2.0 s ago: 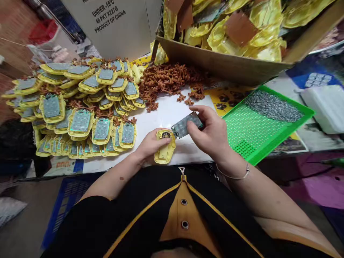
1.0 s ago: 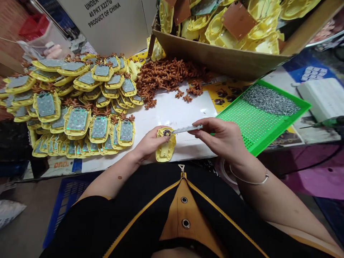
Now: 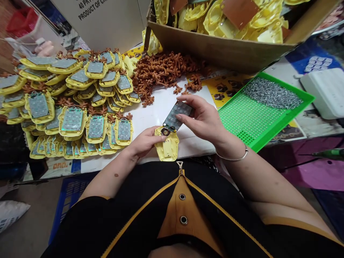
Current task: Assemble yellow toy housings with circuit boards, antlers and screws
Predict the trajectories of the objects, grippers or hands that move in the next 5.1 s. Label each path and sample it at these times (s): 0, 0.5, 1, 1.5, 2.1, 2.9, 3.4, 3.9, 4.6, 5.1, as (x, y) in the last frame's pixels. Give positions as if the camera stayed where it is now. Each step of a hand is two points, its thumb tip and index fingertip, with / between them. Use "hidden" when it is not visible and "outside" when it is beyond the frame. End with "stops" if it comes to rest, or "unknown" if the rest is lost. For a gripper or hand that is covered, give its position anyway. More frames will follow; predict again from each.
yellow toy housing: (167, 145) (167, 145) (166, 145) (166, 145) (163, 141) (161, 139) (159, 140) (160, 141) (163, 138) (164, 138)
circuit board with grey keypad: (177, 116) (178, 115) (179, 124) (173, 129) (166, 141) (164, 139) (162, 140) (162, 141) (164, 139) (165, 139)
left hand: (170, 138)/(171, 132) (172, 137)/(170, 133) (169, 139)/(168, 132) (166, 138)/(168, 130) (165, 136)/(165, 130) (161, 136)/(162, 126) (160, 135)/(161, 128) (161, 135)/(163, 127) (171, 136)/(168, 124) (173, 134)/(170, 127)
right hand: (174, 116)/(174, 102) (177, 114)/(174, 100) (181, 124)/(177, 117) (175, 127)/(170, 127) (172, 146)/(163, 142) (170, 143)/(161, 140) (166, 147)/(158, 141) (160, 156)/(154, 130) (160, 152)/(158, 126) (161, 149)/(161, 126)

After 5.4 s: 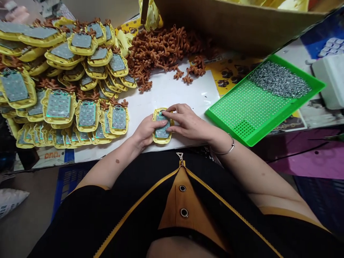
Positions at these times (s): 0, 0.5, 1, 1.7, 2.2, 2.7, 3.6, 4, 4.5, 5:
yellow toy housing: (162, 125) (161, 126) (189, 129) (209, 134) (209, 133) (208, 134) (207, 136) (207, 135) (207, 132) (220, 140)
circuit board with grey keypad: (162, 126) (161, 126) (189, 129) (208, 135) (208, 135) (208, 136) (207, 137) (207, 136) (207, 135) hidden
grey electric screwdriver: (321, 132) (321, 132) outside outside outside outside outside outside hidden hidden
left hand: (171, 123)/(168, 116) (170, 123)/(168, 115) (201, 130)/(198, 122) (226, 135)/(215, 126) (226, 135)/(215, 127) (224, 136)/(216, 126) (221, 138)/(216, 128) (221, 138)/(217, 128) (215, 138)/(217, 127) (216, 145)/(236, 134)
right hand: (167, 129)/(159, 115) (162, 129)/(158, 115) outside (314, 118)/(334, 103) (321, 118)/(338, 101) (317, 118)/(340, 90) unknown

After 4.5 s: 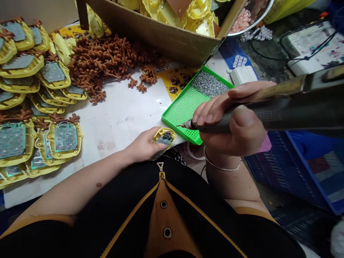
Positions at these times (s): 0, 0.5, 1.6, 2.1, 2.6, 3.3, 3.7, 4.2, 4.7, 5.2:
yellow toy housing: (163, 141) (173, 147) (162, 148) stops
grey electric screwdriver: (285, 106) hidden (247, 123) (244, 117) (250, 113) (230, 78) (257, 77) (218, 78) (268, 84) (266, 93)
left hand: (169, 146)/(171, 134) (170, 153)/(184, 140) (171, 150)/(170, 142) (171, 149)/(170, 142) (171, 151)/(170, 142) (171, 149)/(170, 141) (171, 149)/(171, 142) (170, 147)/(172, 139) (171, 149)/(170, 141) (170, 149)/(171, 142)
right hand: (232, 113)/(238, 99) (261, 132)/(261, 117) (188, 133)/(189, 117) (182, 126)/(182, 113) (176, 128)/(175, 116) (172, 98)/(172, 95) (178, 108)/(180, 105) (166, 94)/(168, 94) (185, 111)/(179, 100) (179, 119)/(178, 110)

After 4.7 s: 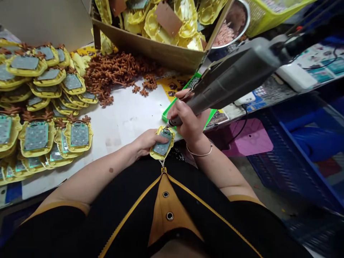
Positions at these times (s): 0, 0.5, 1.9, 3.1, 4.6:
yellow toy housing: (162, 143) (162, 142) (161, 136) (160, 133) (124, 130)
circuit board with grey keypad: (162, 144) (163, 144) (161, 137) (161, 134) (124, 132)
grey electric screwdriver: (231, 79) (241, 82) (274, 100) (253, 134) hidden
left hand: (171, 143)/(170, 136) (170, 143)/(171, 137) (169, 133)/(167, 129) (169, 130)/(164, 124) (129, 127)/(127, 121)
right hand: (177, 102)/(174, 96) (173, 108)/(173, 103) (209, 106)/(210, 100) (194, 140)/(192, 134) (163, 116)/(158, 111)

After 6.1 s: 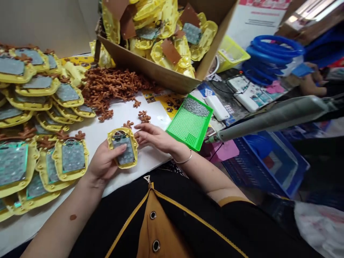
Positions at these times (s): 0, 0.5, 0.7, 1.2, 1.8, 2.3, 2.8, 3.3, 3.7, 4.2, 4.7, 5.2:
yellow toy housing: (123, 148) (135, 148) (134, 152) (131, 154) (133, 159) (132, 161) (133, 162) (132, 162) (126, 176) hidden hidden hidden
circuit board with grey keypad: (124, 150) (131, 151) (132, 154) (131, 156) (133, 160) (132, 162) (134, 163) (132, 163) (128, 174) outside hidden hidden
brown antler piece: (130, 126) (143, 117) (144, 121) (136, 132) (139, 138) (138, 140) (140, 141) (137, 139) (132, 142) (39, 132) outside outside
brown antler piece: (137, 103) (137, 103) (137, 103) (137, 103) (137, 103) (137, 103) (137, 103) (137, 103) (137, 103) (137, 103) (136, 106) (131, 110)
left hand: (131, 146)/(128, 133) (135, 146)/(133, 134) (139, 150)/(136, 141) (139, 153)/(136, 143) (142, 159)/(140, 149) (142, 160)/(141, 151) (144, 161)/(141, 153) (140, 157)/(140, 148) (134, 161)/(136, 155) outside unknown
right hand: (134, 133)/(133, 129) (141, 121)/(144, 120) (146, 125)/(145, 122) (140, 135)/(141, 133) (141, 138)/(137, 131) (137, 141)/(135, 135) (137, 143)/(138, 139) (141, 142)/(140, 142) (142, 142)/(139, 137) (132, 146)/(134, 143) (135, 101)/(139, 101) (150, 56)/(151, 56)

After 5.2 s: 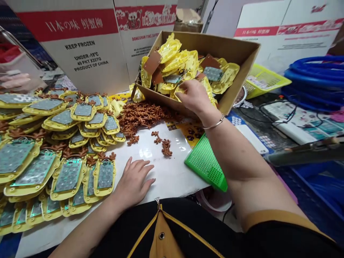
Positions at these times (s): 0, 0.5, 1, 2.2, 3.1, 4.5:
yellow toy housing: hidden hidden hidden (215, 23) (147, 132) (126, 137)
brown-backed circuit board: (210, 62) (210, 62) (208, 61) (202, 62) (175, 171) (166, 172)
left hand: (151, 178)/(153, 169) (175, 134)/(172, 132) (161, 78)/(153, 63) (174, 79)/(161, 56) (147, 153)/(158, 133) (136, 161)/(149, 144)
right hand: (176, 96)/(177, 95) (175, 91)/(182, 91) (193, 65)/(197, 66) (235, 9)/(220, 13) (157, 125)/(150, 118) (174, 157)/(173, 152)

